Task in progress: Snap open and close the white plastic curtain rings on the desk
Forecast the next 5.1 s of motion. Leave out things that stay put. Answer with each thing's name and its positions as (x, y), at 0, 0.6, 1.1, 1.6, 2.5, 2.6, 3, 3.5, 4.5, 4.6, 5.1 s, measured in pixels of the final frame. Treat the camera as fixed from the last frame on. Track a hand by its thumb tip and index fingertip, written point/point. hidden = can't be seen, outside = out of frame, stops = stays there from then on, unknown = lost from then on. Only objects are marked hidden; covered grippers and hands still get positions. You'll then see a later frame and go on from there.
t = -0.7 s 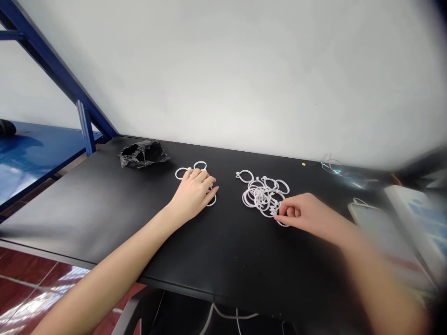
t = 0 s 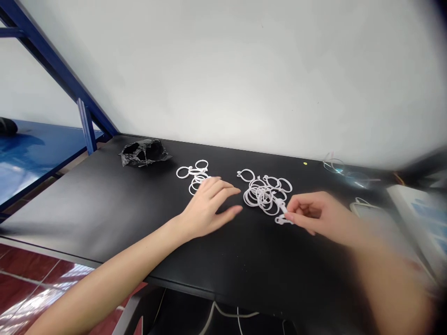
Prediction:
white plastic curtain ring: (205, 202) (196, 208) stops
white plastic curtain ring: (282, 208) (260, 205) (266, 198) (250, 209) (241, 218) (242, 219) (240, 216) (202, 184) hidden hidden hidden
white plastic curtain ring: (284, 220) (245, 207) (242, 221) (237, 227) (237, 227) (237, 227) (237, 227) (237, 220) (237, 219) (240, 212) (257, 225)
left hand: (239, 208)/(241, 194) (245, 207)/(240, 208) (248, 214)/(240, 205) (251, 226)/(253, 193) (249, 225)/(250, 215) (249, 227)/(245, 221) (243, 216)/(241, 214) (212, 181)/(210, 176) (241, 209)/(243, 206) (242, 207)/(239, 203) (252, 219)/(247, 217)
right hand: (280, 217)/(290, 225) (264, 204)/(265, 216) (267, 201)/(271, 207) (252, 219)/(255, 224) (251, 218)/(252, 219) (251, 222)/(252, 225) (248, 225)/(246, 217) (242, 229)/(236, 232) (247, 234)/(245, 233) (245, 233)/(249, 218) (257, 219)/(250, 212)

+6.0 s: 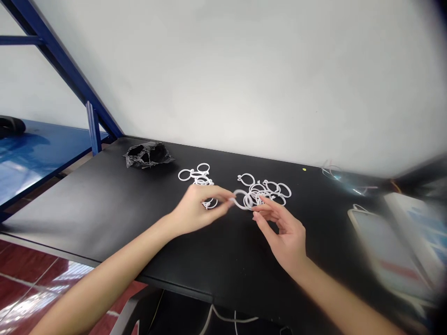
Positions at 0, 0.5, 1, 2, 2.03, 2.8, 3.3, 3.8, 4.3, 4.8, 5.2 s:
white plastic curtain ring: (242, 199) (194, 181) hidden hidden hidden hidden hidden hidden hidden hidden hidden
white plastic curtain ring: (247, 180) (247, 179) (251, 168) (221, 194) (221, 194) (219, 192) (219, 192) (219, 192) (219, 192) hidden hidden
white plastic curtain ring: hidden hidden hidden hidden hidden (264, 201) (273, 194) (274, 201) (244, 200) (233, 189) (214, 185)
left hand: (231, 201)/(234, 199) (199, 183)/(197, 186) (243, 191)/(242, 165) (225, 199)/(226, 189) (225, 199)/(224, 190) (245, 219)/(246, 215) (245, 219)/(249, 215) (252, 219)/(253, 204) (250, 209)/(248, 193) (238, 196)/(234, 184) (221, 188)/(215, 186)
right hand: (258, 214)/(259, 197) (252, 186)/(249, 180) (249, 171)/(245, 166) (264, 199)/(265, 193) (262, 200)/(263, 195) (260, 202)/(257, 200) (278, 189)/(279, 186) (279, 188)/(278, 191) (259, 208)/(257, 201) (263, 201)/(264, 190) (253, 208)/(257, 204)

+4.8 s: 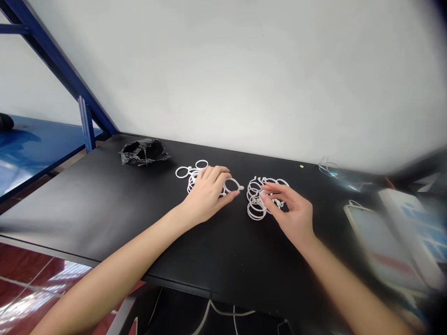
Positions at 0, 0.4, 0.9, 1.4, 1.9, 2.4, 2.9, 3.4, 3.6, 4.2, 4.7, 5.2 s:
white plastic curtain ring: (232, 185) (213, 182) stops
white plastic curtain ring: hidden (257, 205) (254, 202) (240, 205) (243, 204) (236, 206) (234, 208) (238, 227) (237, 227) (236, 223) (224, 197) (232, 206)
white plastic curtain ring: hidden hidden hidden (244, 217) (251, 212) (239, 231) (239, 231) (239, 231) (239, 231) (239, 231) (239, 231) (236, 228)
left hand: (237, 192)/(233, 181) (219, 185)/(214, 183) (248, 199)/(249, 199) (243, 190)/(233, 206) (243, 194)/(227, 210) (240, 190)/(219, 204) (244, 191)/(232, 207) (256, 239)/(252, 226) (244, 238)/(246, 228) (232, 194)/(243, 227) (239, 186)/(229, 203) (233, 186)/(228, 194)
right hand: (262, 198)/(263, 187) (252, 204)/(255, 201) (259, 207)/(261, 214) (252, 220)/(259, 193) (252, 214)/(255, 195) (237, 233)/(238, 215) (252, 219)/(246, 216) (252, 236)/(249, 232) (248, 235)/(245, 234) (247, 229)/(247, 236) (243, 232)/(243, 231) (236, 233)/(233, 242)

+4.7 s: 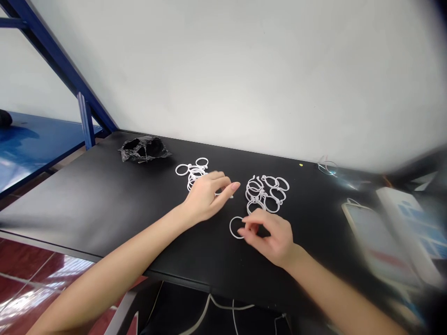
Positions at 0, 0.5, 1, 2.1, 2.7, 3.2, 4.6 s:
white plastic curtain ring: (224, 194) (232, 203) hidden hidden hidden hidden hidden
white plastic curtain ring: (239, 227) (236, 224) (240, 203) (246, 212) (232, 204) (232, 205) hidden
white plastic curtain ring: (256, 208) (256, 208) (256, 208) (256, 208) (256, 208) (256, 211) (236, 218)
left hand: (239, 183)/(229, 200) (233, 184)/(228, 191) (244, 192)/(249, 201) (244, 210)/(242, 219) (240, 192)/(229, 200) (242, 196)/(242, 195) (250, 196)/(236, 214)
right hand: (243, 228)/(243, 227) (236, 230)/(233, 238) (255, 216)/(260, 202) (246, 222)/(245, 226) (247, 212)/(254, 208) (252, 212)/(261, 224) (249, 223)/(246, 220)

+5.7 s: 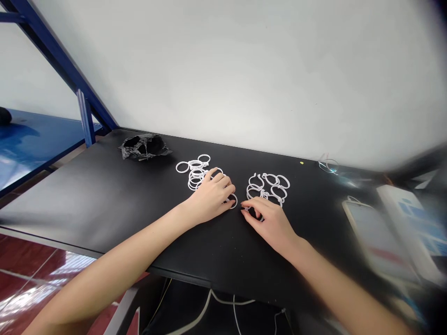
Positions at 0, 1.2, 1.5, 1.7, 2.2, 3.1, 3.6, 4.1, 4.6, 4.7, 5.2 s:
white plastic curtain ring: (251, 208) (242, 217) (242, 217) (242, 213) (226, 197) hidden hidden hidden hidden hidden hidden
white plastic curtain ring: hidden (255, 192) (255, 192) (255, 192) (253, 193) (242, 205) (250, 224) (229, 192) hidden hidden hidden
white plastic curtain ring: hidden (255, 197) (255, 197) (255, 197) (255, 197) (255, 197) (255, 197) (254, 196) (250, 197) (246, 199) (238, 207)
left hand: (236, 199)/(233, 195) (241, 209)/(246, 212) (239, 208)/(244, 219) (243, 203)/(246, 212) (237, 200)/(235, 194) (247, 192)/(253, 201) (249, 229)/(242, 232) (240, 191)/(233, 193) (244, 193)/(245, 186) (245, 194)/(251, 189) (248, 191)/(252, 203)
right hand: (246, 208)/(242, 208) (250, 222)/(247, 222) (251, 224)/(247, 227) (254, 215)/(250, 213) (253, 203)/(250, 204) (257, 207)/(254, 203) (252, 229)/(249, 232) (252, 200)/(255, 202) (250, 205)/(248, 210) (248, 212)/(243, 215) (251, 212)/(250, 205)

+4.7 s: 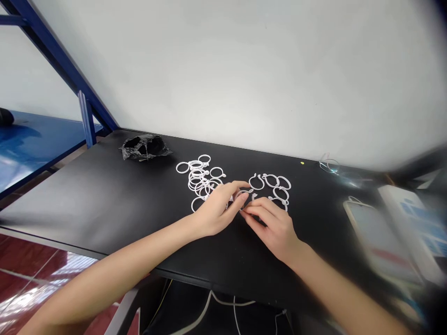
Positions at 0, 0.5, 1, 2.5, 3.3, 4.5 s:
white plastic curtain ring: (246, 200) (238, 208) (245, 213) hidden hidden hidden
white plastic curtain ring: (256, 182) (256, 182) (256, 182) (251, 199) (245, 205) (234, 196)
left hand: (246, 195)/(251, 189) (248, 192)/(253, 204) (247, 216)/(245, 213) (247, 192)/(253, 197) (254, 209)/(257, 198) (245, 203)/(237, 191)
right hand: (248, 213)/(243, 216) (251, 213)/(250, 206) (248, 223)/(247, 218) (253, 210)/(251, 203) (256, 208)/(253, 205) (267, 186)/(267, 184)

